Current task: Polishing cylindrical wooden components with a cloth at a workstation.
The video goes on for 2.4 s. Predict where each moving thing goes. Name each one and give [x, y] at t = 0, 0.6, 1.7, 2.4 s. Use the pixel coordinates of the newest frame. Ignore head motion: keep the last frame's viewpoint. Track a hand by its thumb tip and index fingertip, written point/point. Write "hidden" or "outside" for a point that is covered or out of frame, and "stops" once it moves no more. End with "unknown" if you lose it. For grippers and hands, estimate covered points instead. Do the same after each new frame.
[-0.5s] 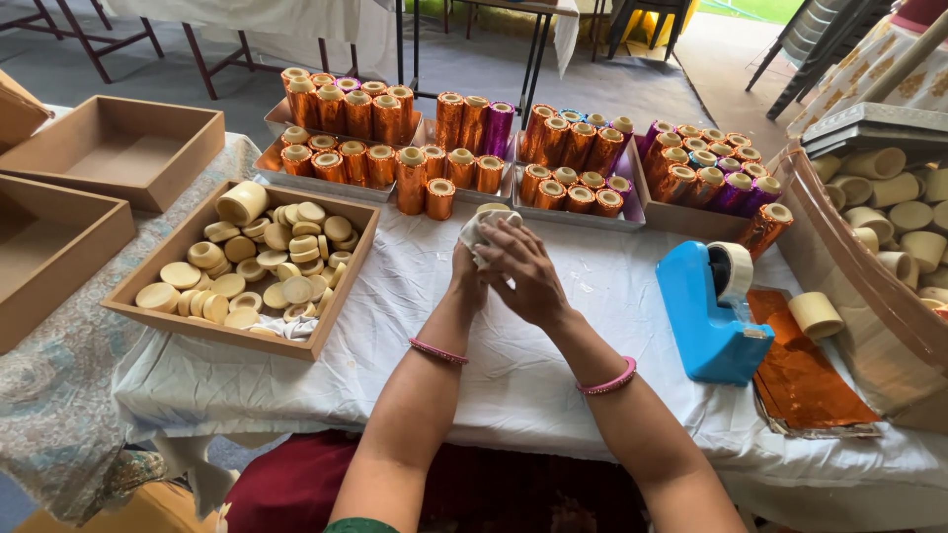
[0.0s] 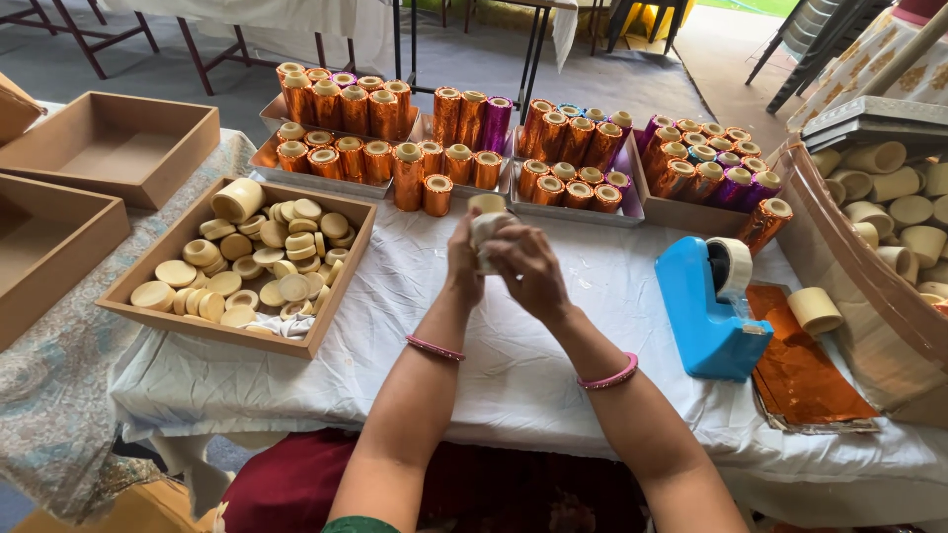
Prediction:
pale wooden cylinder: [486, 224] [501, 244] [513, 251] [512, 249]
small white polishing cloth: [490, 235] [509, 228] [539, 215] [536, 220]
left hand: [471, 213]/[495, 214] [491, 221]/[502, 211] [513, 230]/[519, 222] [511, 227]/[520, 223]
right hand: [490, 257]/[488, 248] [506, 246]/[505, 234] [538, 222]/[542, 214] [536, 224]/[538, 216]

